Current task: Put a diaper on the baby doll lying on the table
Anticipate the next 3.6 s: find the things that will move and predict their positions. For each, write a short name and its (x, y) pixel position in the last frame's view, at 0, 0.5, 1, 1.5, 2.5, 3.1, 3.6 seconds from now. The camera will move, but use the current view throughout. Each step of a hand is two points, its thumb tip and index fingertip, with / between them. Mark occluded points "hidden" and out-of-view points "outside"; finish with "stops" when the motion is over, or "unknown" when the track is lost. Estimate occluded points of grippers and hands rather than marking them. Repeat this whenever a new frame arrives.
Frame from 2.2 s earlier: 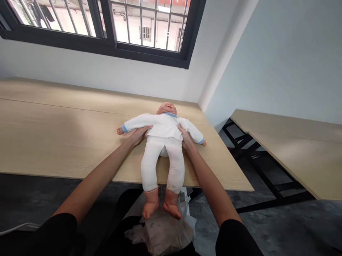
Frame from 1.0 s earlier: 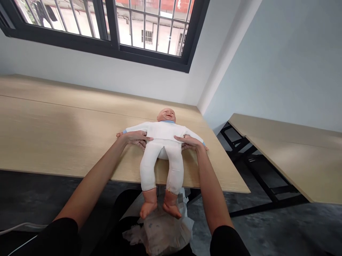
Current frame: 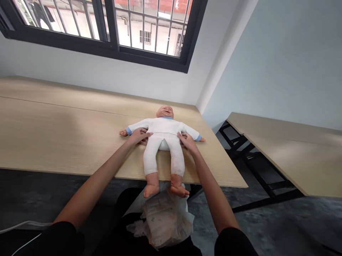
white disposable diaper: (165, 217) (165, 217) (165, 217) (164, 227) (169, 231) (157, 220) (199, 199)
left hand: (155, 134)/(149, 134) (164, 195)/(161, 175) (162, 195)/(161, 189) (168, 226)/(164, 222) (153, 205)/(156, 209) (154, 174)/(160, 172) (145, 183)/(144, 189)
right hand: (177, 133)/(179, 135) (176, 201)/(181, 183) (173, 199)/(179, 189) (184, 255)/(171, 214) (183, 198)/(174, 204) (170, 197)/(168, 199) (210, 177)/(208, 181)

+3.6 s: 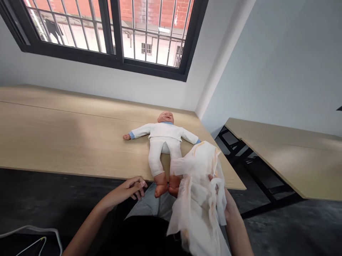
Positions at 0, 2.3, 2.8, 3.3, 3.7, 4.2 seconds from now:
baby doll in white outfit: (165, 137) (169, 126) (167, 132) (166, 136) stops
white disposable diaper: (199, 198) hidden hidden (164, 154) stops
left hand: (148, 182)/(146, 189) (170, 100)/(178, 109) (170, 158)/(176, 169) (158, 169)/(174, 169) (161, 176)/(174, 177) (140, 169)/(137, 169)

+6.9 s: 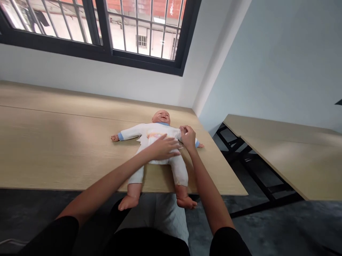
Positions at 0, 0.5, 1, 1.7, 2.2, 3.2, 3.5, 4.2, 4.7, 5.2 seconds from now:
left hand: (180, 156)/(182, 150) (171, 142)/(172, 142) stops
right hand: (181, 128)/(179, 131) (179, 152)/(178, 150) unknown

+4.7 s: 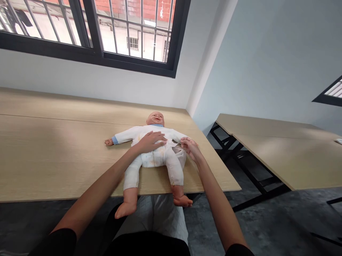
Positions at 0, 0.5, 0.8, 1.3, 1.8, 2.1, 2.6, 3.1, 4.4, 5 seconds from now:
right hand: (181, 142)/(183, 141) (176, 155)/(176, 148) (178, 148)/(181, 147) (177, 151)/(182, 151) (179, 155)/(180, 149) (181, 146)/(181, 141) (179, 142)/(176, 134) (171, 151)/(170, 135) (170, 149)/(170, 143) (169, 149)/(170, 143)

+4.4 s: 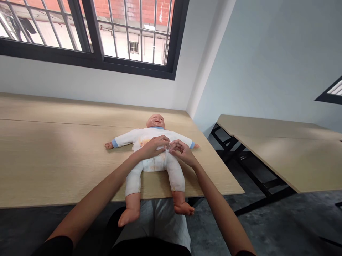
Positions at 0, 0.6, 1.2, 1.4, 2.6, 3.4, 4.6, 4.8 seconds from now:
white disposable diaper: (155, 159) (154, 160) (155, 160) (155, 160) (155, 160) (155, 157) (160, 153) (159, 153)
left hand: (166, 149)/(167, 151) (164, 149)/(168, 150) (163, 149)/(166, 149) (164, 149)/(166, 150) (166, 150)/(174, 149) (162, 145)/(161, 132) unknown
right hand: (170, 152)/(170, 145) (169, 152)/(171, 146) (171, 149)/(168, 146) (170, 150)/(168, 149) (182, 137)/(185, 138) (156, 142)/(159, 141) (162, 143)/(164, 138) (162, 144)/(164, 139)

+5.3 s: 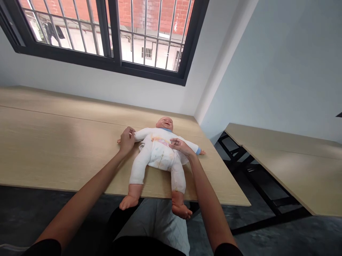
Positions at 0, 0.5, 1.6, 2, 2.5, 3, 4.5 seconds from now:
left hand: (135, 137)/(136, 134) (148, 146)/(150, 145) (139, 139)/(141, 139) (140, 137)/(142, 138) (136, 131)/(136, 138) (136, 130)/(136, 137) (157, 144)/(155, 148)
right hand: (169, 146)/(170, 142) (169, 146)/(170, 142) (169, 146)/(170, 142) (169, 146)/(170, 142) (169, 146)/(170, 142) (141, 142)/(140, 139) (151, 150)/(152, 136)

